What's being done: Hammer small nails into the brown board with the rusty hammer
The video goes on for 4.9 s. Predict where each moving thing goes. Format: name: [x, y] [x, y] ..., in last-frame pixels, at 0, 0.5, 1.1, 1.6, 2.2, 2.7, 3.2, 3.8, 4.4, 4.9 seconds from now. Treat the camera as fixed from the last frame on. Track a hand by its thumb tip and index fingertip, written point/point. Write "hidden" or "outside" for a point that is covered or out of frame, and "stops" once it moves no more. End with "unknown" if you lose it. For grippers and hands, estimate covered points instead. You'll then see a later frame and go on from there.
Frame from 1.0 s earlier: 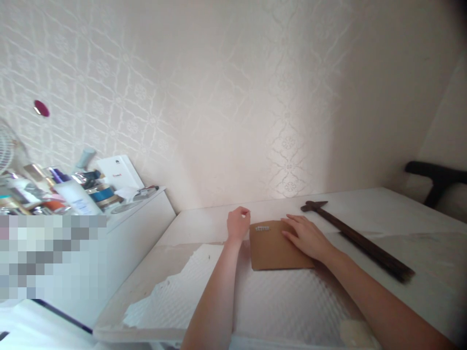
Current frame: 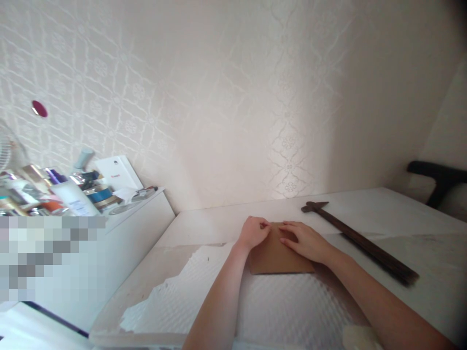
rusty hammer: [353, 237] [353, 237] [353, 237] [353, 235] [320, 219] [312, 224] stops
left hand: [268, 227]/[272, 229] [269, 227]/[273, 230] [268, 228]/[273, 230] [269, 225]/[273, 229] [262, 219]/[269, 221] [261, 223]/[269, 222] stops
right hand: [283, 238]/[278, 229] [283, 238]/[279, 228] [283, 238]/[279, 229] [330, 221]/[327, 213] [305, 216]/[295, 205] [299, 223]/[284, 215] stops

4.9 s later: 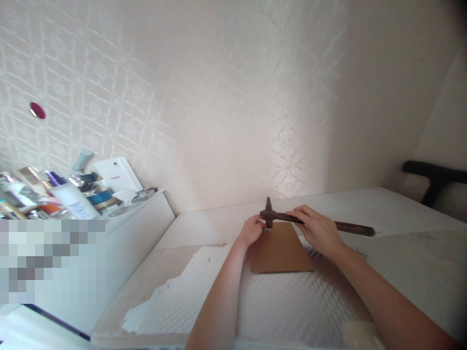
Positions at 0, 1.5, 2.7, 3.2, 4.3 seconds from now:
left hand: [261, 225]/[270, 223] [252, 227]/[242, 218] stops

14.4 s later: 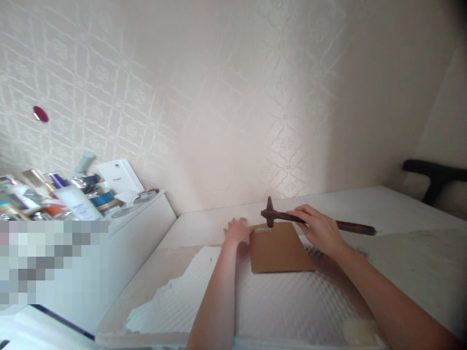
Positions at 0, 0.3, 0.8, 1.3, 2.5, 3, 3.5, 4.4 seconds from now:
rusty hammer: [315, 222] [315, 222] [315, 222] [315, 221] [316, 222] [315, 222] [315, 221] [360, 219]
brown board: [279, 248] [279, 248] [279, 248] [279, 248] [279, 248] [279, 248] [279, 248] [296, 242]
left hand: [253, 228]/[246, 221] [254, 228]/[246, 221] [253, 228]/[246, 221] [253, 228]/[246, 221] [254, 227]/[246, 221] [253, 227]/[246, 221] [252, 228]/[246, 221] [276, 250]/[262, 224]
right hand: [298, 220]/[286, 214] [298, 220]/[286, 214] [299, 221]/[286, 214] [299, 221]/[286, 214] [299, 221]/[286, 215] [299, 220]/[286, 214] [299, 220]/[286, 214] [349, 210]/[351, 201]

